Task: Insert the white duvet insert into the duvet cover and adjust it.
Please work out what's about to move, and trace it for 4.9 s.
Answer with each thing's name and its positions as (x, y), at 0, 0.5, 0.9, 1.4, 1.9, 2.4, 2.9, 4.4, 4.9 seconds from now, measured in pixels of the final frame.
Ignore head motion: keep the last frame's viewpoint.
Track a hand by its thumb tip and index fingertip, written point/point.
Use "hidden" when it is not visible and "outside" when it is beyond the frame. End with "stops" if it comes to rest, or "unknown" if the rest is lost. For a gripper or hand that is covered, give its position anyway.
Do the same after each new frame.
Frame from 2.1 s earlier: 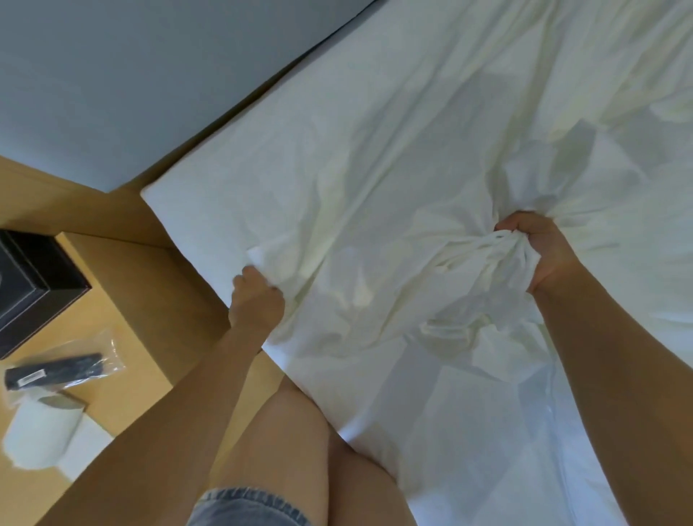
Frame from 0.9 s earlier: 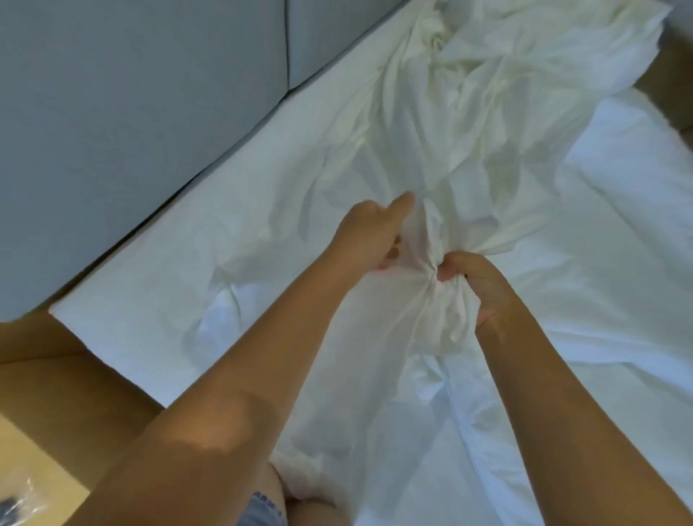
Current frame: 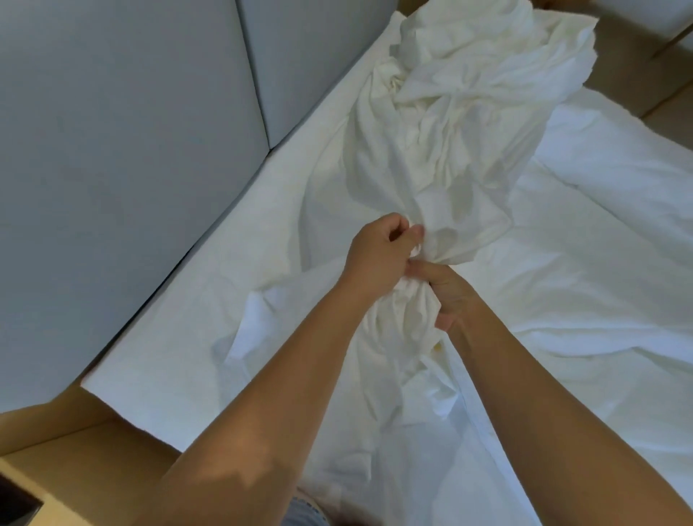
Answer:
white duvet cover: (433, 190) (429, 195) (426, 180) (426, 183) (445, 150) (427, 196) (430, 201) (415, 195) (419, 198)
left hand: (417, 224)/(404, 245) (387, 260)/(373, 300) (413, 218)/(400, 232) (402, 256)/(377, 279) (447, 167)/(453, 180) (382, 271)/(385, 279) (437, 269)/(427, 266) (404, 254)/(392, 256) (399, 255)/(385, 275)
right hand: (391, 267)/(380, 255) (397, 296)/(387, 278) (390, 271)/(382, 263) (403, 286)/(389, 277) (393, 255)/(387, 254) (406, 290)/(391, 279) (415, 286)/(402, 279) (397, 286)/(386, 281) (397, 281)/(389, 266)

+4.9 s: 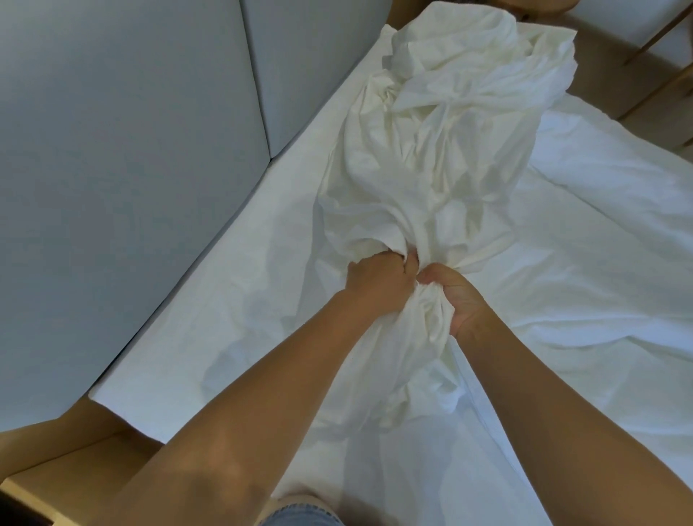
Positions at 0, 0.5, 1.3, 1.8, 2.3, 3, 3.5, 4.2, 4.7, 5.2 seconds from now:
white duvet cover: (428, 201) (430, 190) (440, 182) (428, 193) (431, 199) (428, 200) (428, 195) (450, 214) (464, 245) (465, 266)
white duvet insert: (606, 271) (606, 271) (606, 271) (606, 271) (606, 271) (606, 271) (606, 271) (606, 271) (606, 271) (620, 403)
left hand: (410, 255)/(396, 275) (419, 211)/(421, 222) (386, 171)/(385, 182) (382, 272)/(393, 280) (331, 253)/(334, 265) (409, 290)/(386, 239) (446, 266)/(391, 220) (459, 288)/(446, 295) (477, 345)/(460, 333) (460, 352)/(459, 347)
right hand: (411, 280)/(403, 265) (419, 281)/(408, 271) (402, 260)/(392, 257) (411, 281)/(398, 273) (420, 294)/(413, 287) (409, 295)/(397, 287) (397, 274)/(384, 271) (422, 297)/(418, 301) (424, 334)/(434, 325) (477, 407)/(514, 387)

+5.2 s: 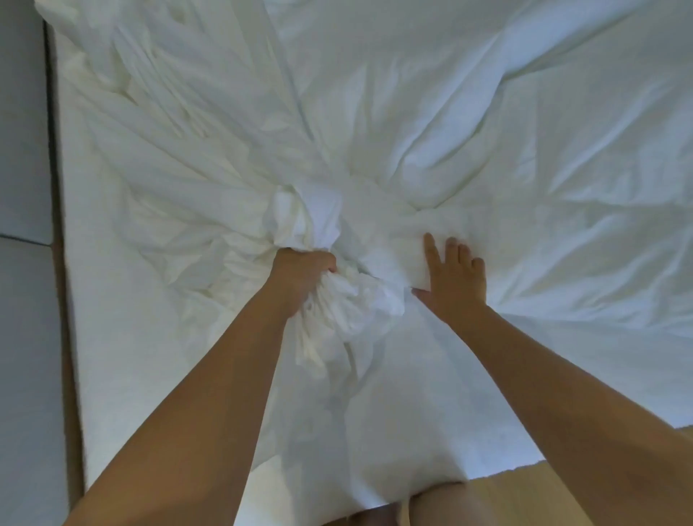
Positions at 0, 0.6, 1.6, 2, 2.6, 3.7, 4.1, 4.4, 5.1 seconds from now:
white duvet cover: (238, 179) (216, 188) (178, 226) (220, 242) (87, 288) (110, 289) (109, 286) (73, 306) (133, 298)
white duvet insert: (509, 163) (456, 157) (396, 214) (419, 270) (289, 226) (244, 256) (246, 255) (187, 285) (187, 285)
left hand: (331, 264)/(322, 261) (285, 275)/(277, 265) (200, 316)/(196, 304) (287, 312)/(276, 299) (126, 339)/(120, 320) (159, 375)/(167, 357) (161, 369)/(158, 365) (95, 364)/(132, 354) (176, 360)/(166, 354)
right hand: (417, 285)/(434, 235) (295, 217)/(309, 176) (299, 299)/(323, 250) (371, 429)/(331, 362) (181, 238)/(214, 230) (183, 355)/(190, 351) (173, 371)/(172, 364) (100, 415)/(108, 381) (174, 361)/(176, 358)

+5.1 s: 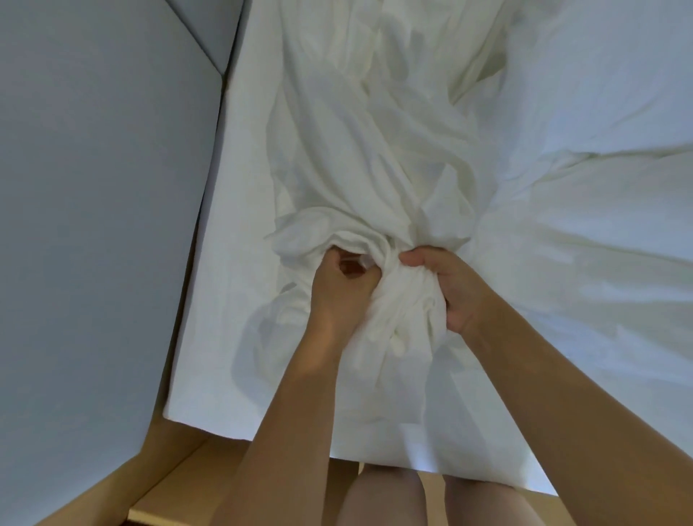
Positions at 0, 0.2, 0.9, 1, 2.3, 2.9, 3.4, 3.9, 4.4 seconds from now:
white duvet cover: (374, 174) (375, 174) (380, 180) (383, 182) (484, 153) (567, 176) (623, 190) (543, 246) (563, 119)
left hand: (380, 260)/(371, 249) (370, 249)/(372, 253) (378, 251)/(382, 250) (373, 257)/(381, 260) (423, 201)/(423, 180) (513, 408)/(472, 394) (525, 381)/(552, 384) (468, 443)/(436, 422) (659, 93)/(544, 148)
right hand: (400, 262)/(381, 257) (399, 261)/(378, 257) (405, 279)/(388, 268) (409, 277)/(393, 269) (520, 283)/(519, 275) (615, 306)/(634, 298) (646, 269)/(657, 256) (606, 337)/(622, 303) outside/(635, 203)

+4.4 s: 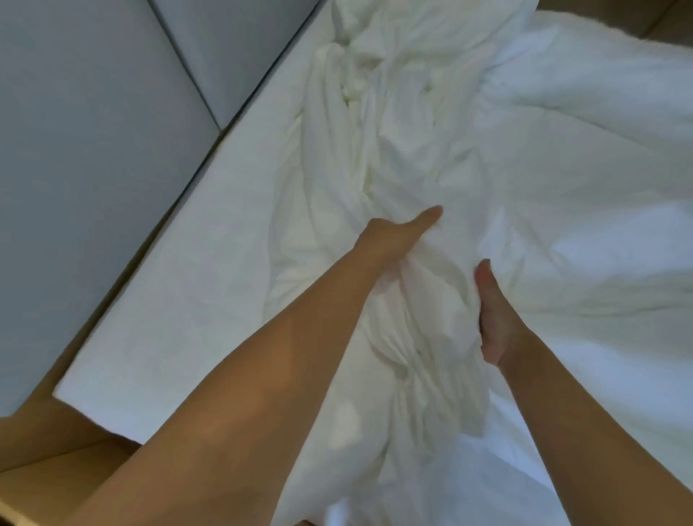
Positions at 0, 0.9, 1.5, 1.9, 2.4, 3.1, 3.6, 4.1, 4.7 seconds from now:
white duvet cover: (390, 206) (449, 76) (473, 145) (490, 154) (480, 167) (415, 180) (430, 244) (436, 267) (440, 266)
left hand: (438, 203)/(398, 228) (514, 110)/(461, 75) (553, 210)/(533, 201) (537, 232)/(528, 202) (437, 189)/(374, 187) (302, 252)/(306, 237) (454, 400)/(435, 333) (404, 358)/(415, 345) (398, 340)/(390, 322)
right hand: (473, 258)/(426, 269) (509, 52)/(491, 37) (524, 216)/(520, 215) (575, 246)/(625, 256) (441, 195)/(477, 184) (316, 219)/(321, 236) (484, 377)/(482, 368) (472, 370)/(487, 363) (462, 386)/(453, 357)

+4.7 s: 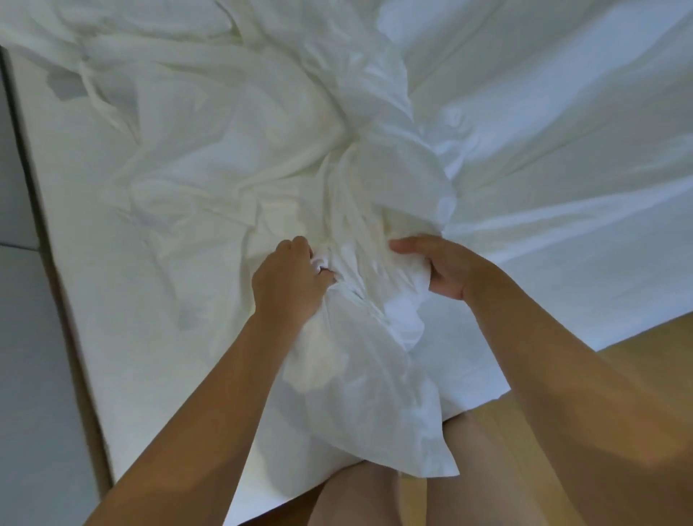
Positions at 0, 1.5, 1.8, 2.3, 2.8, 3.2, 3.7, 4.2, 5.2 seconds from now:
white duvet cover: (292, 179) (310, 182) (343, 158) (462, 72) (429, 79) (595, 10) (615, 35) (613, 62) outside
left hand: (326, 265)/(306, 260) (284, 302)/(234, 234) (396, 220)/(382, 205) (368, 237)/(355, 220) (538, 142)/(522, 113) (523, 141)/(498, 140) outside/(676, 70) outside/(676, 87) outside
right hand: (386, 253)/(373, 237) (444, 226)/(446, 209) (447, 221)/(453, 197) (645, 64)/(654, 54) (610, 104)/(588, 105) outside outside outside outside

